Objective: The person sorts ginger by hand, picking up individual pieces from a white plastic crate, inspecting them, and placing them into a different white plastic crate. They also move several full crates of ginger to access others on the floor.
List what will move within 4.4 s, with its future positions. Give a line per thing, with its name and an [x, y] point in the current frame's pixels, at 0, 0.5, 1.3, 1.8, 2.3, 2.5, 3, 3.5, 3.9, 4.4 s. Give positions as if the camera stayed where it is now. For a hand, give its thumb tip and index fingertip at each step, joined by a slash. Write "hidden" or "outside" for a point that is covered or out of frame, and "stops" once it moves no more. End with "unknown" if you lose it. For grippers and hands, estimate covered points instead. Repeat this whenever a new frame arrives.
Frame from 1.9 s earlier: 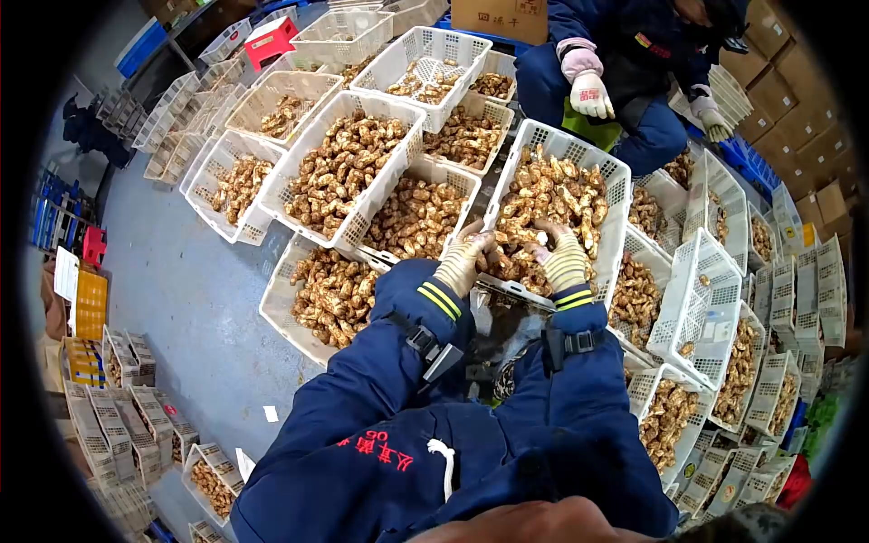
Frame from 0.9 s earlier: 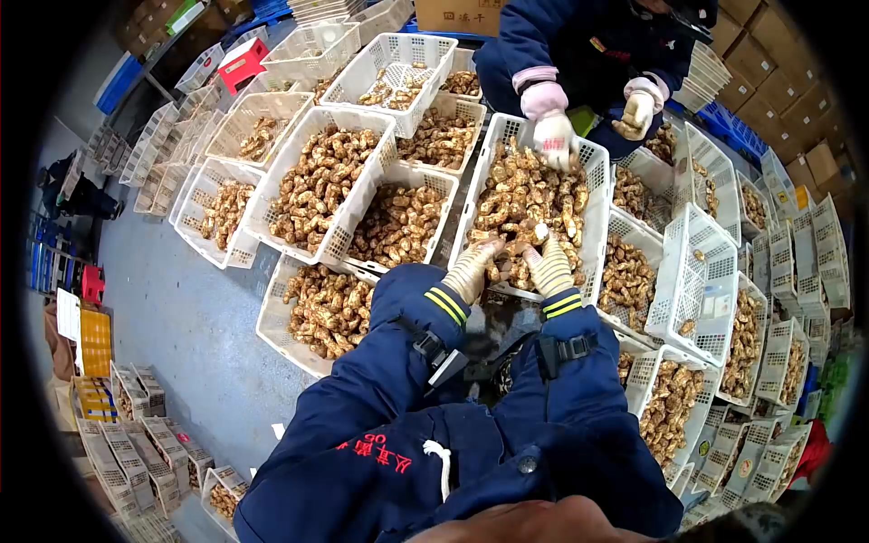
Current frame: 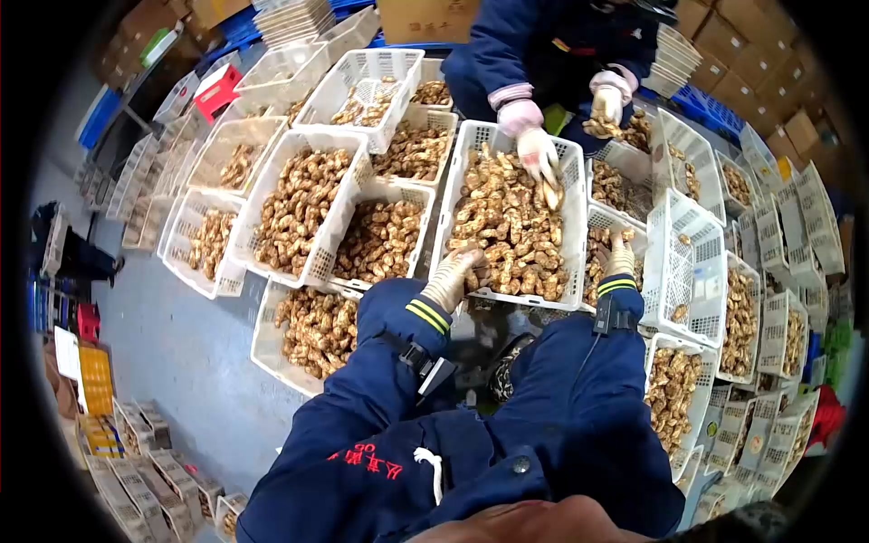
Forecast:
handful of brown mushrooms: [471, 267] [477, 269] [454, 257] [461, 251] [460, 250] [461, 250] [466, 252] [477, 250] [483, 266] [333, 297]
left hand: [478, 249]/[479, 245] [479, 251]/[480, 247] [455, 240]/[452, 236] [462, 237]/[462, 232] [444, 229]/[455, 220] [445, 229]/[455, 219] [454, 233]/[459, 225] [484, 251]/[480, 227] [470, 240]/[483, 237] [311, 291]/[332, 285]
right hand: [621, 230]/[618, 237] [653, 243]/[658, 243] [509, 239]/[523, 219] [527, 207]/[530, 201] [491, 237]/[484, 231] [514, 215]/[518, 209] [488, 215]/[504, 197] [515, 226]/[503, 227] [493, 286]/[499, 258] [493, 262]/[493, 245]

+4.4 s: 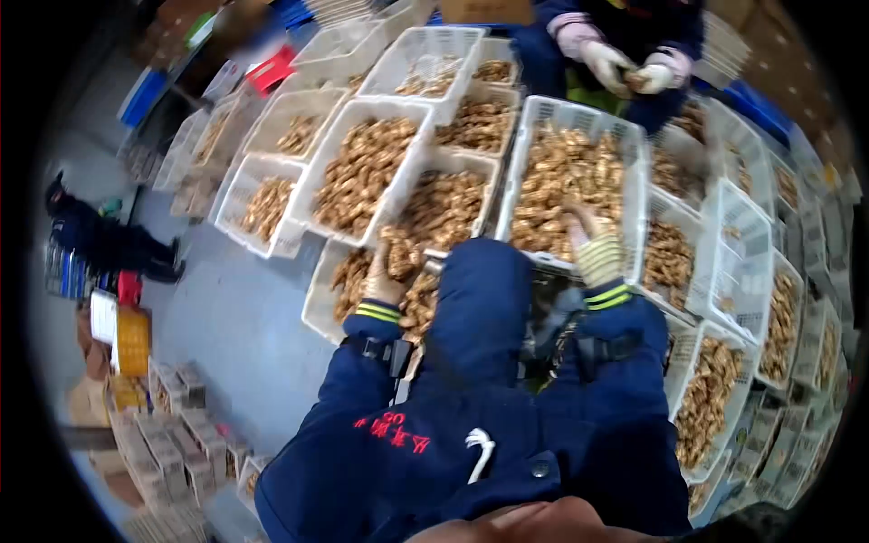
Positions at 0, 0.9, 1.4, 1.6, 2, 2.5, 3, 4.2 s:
handful of brown mushrooms: [399, 252] [379, 325] hidden hidden hidden hidden hidden hidden
bunch of brown-capped mushrooms: hidden hidden hidden hidden hidden [539, 221] [549, 226] [555, 230]
left hand: [379, 245]/[399, 241] [369, 314]/[388, 312] [317, 248]/[338, 239] [336, 217]/[358, 216] [486, 196]/[507, 194] [529, 217]/[535, 217] [552, 232]/[551, 217] [566, 241]/[572, 237]
right hand: [564, 221]/[563, 206] [550, 217]/[546, 208] [588, 205]/[587, 198] [603, 207]/[604, 201] [527, 241]/[532, 234] [539, 233]/[542, 228] [558, 236]/[556, 226] [611, 228]/[599, 218]

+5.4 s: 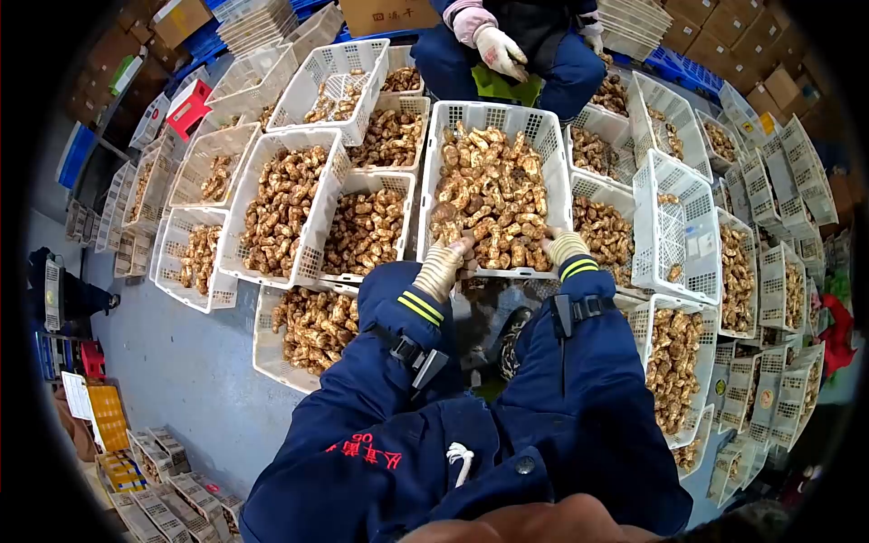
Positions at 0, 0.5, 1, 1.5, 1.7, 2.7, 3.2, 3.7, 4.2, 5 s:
bunch of brown-capped mushrooms: [447, 225] [431, 220] [441, 220] [440, 221] [445, 221] [457, 227] [451, 222] [448, 223] [454, 222] [305, 303]
left hand: [469, 238]/[471, 238] [454, 228]/[454, 227] [462, 228]/[463, 227] [463, 230]/[464, 228] [466, 232]/[466, 230] [479, 235]/[478, 220] [476, 234]/[468, 218] [468, 226]/[473, 222] [481, 234]/[481, 229] [319, 302]/[329, 306]
right hand: [541, 240]/[549, 228] [526, 251]/[522, 238] [525, 226]/[520, 204] [516, 231]/[515, 221] [520, 220]/[519, 210] [492, 231]/[488, 197] [487, 225]/[490, 204] [493, 231]/[486, 228] [516, 215]/[516, 211] [497, 217]/[502, 212]

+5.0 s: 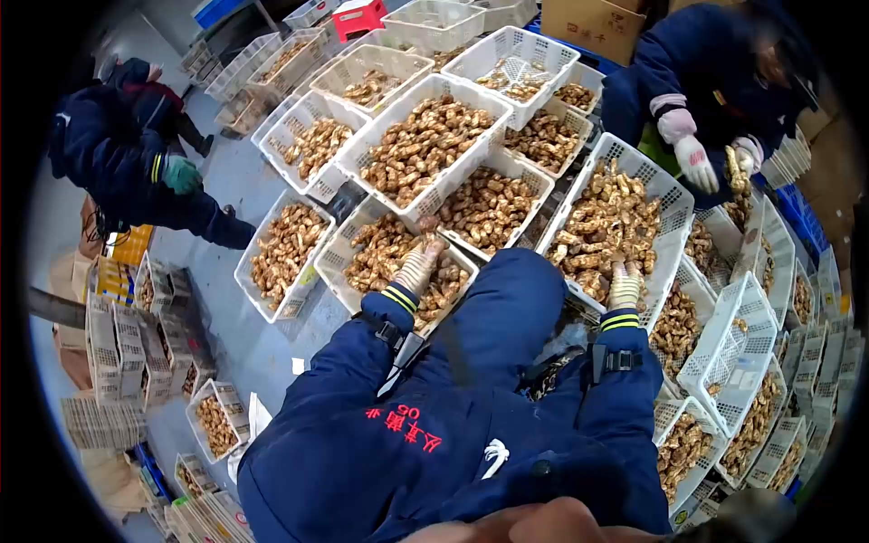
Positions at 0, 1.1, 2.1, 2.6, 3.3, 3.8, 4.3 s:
bunch of brown-capped mushrooms: [426, 233] [392, 290] hidden hidden hidden hidden hidden
left hand: [442, 240]/[444, 248] [399, 304]/[384, 285] [409, 275]/[416, 269] [375, 288]/[377, 276] [394, 306]/[391, 292] [411, 272]/[397, 257] [417, 262]/[411, 253]
right hand: [620, 256]/[622, 255] [601, 262]/[605, 264] [597, 272]/[610, 270] [601, 272]/[613, 270] [607, 267]/[614, 262] [608, 267]/[608, 267] [597, 250]/[592, 251]

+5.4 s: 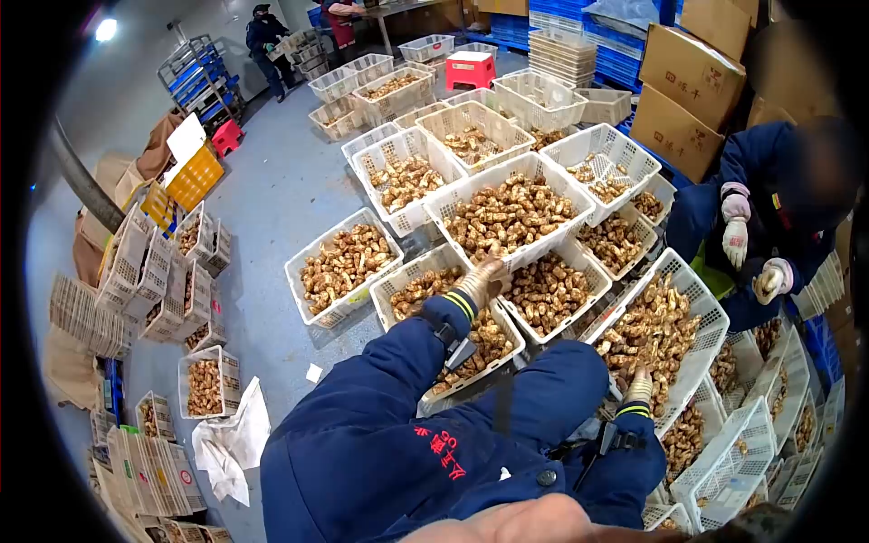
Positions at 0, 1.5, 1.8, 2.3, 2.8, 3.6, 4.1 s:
round-capped brown mushroom: hidden [615, 372] [613, 370] [615, 380] [606, 371] [602, 371] [597, 370]
left hand: [501, 260]/[500, 256] [622, 379]/[624, 373] [622, 377]/[624, 366] [621, 398]/[630, 368] [617, 373]/[615, 357] [607, 384]/[614, 364] [609, 381]/[615, 361]
right hand: [642, 362]/[638, 359] [635, 393]/[633, 383] [639, 395]/[637, 386] [650, 395]/[650, 385] [613, 391]/[634, 377] [603, 397]/[621, 381] unknown

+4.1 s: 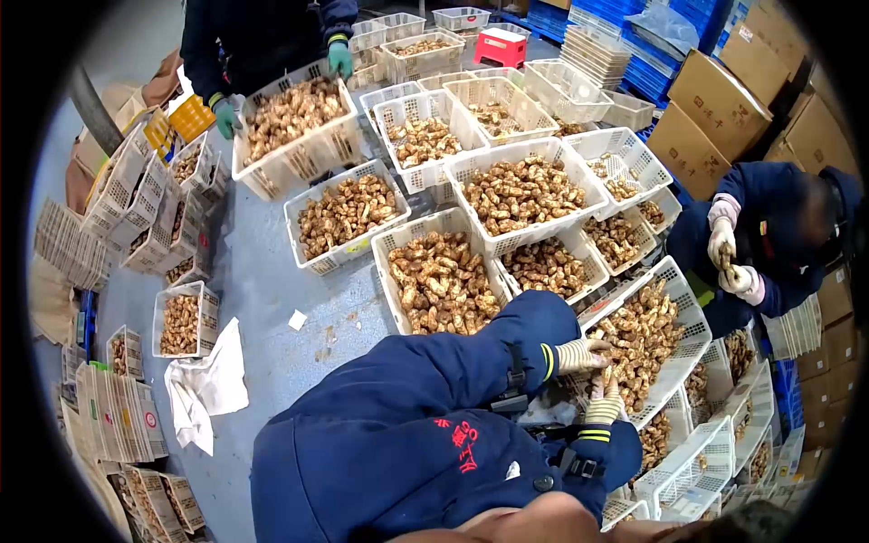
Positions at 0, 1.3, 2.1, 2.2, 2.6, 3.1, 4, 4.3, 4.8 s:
round-capped brown mushroom: [597, 352] [598, 362] [612, 337] [612, 333] [610, 333] [609, 332] [611, 330] [616, 341] [614, 340]
left hand: [609, 364]/[614, 347] [608, 334]/[613, 354] [621, 335]/[615, 328] [620, 334]/[617, 327] [619, 334]/[615, 328] [618, 335]/[614, 327] [620, 339]/[625, 320] [622, 352]/[630, 326] [617, 347]/[626, 324]

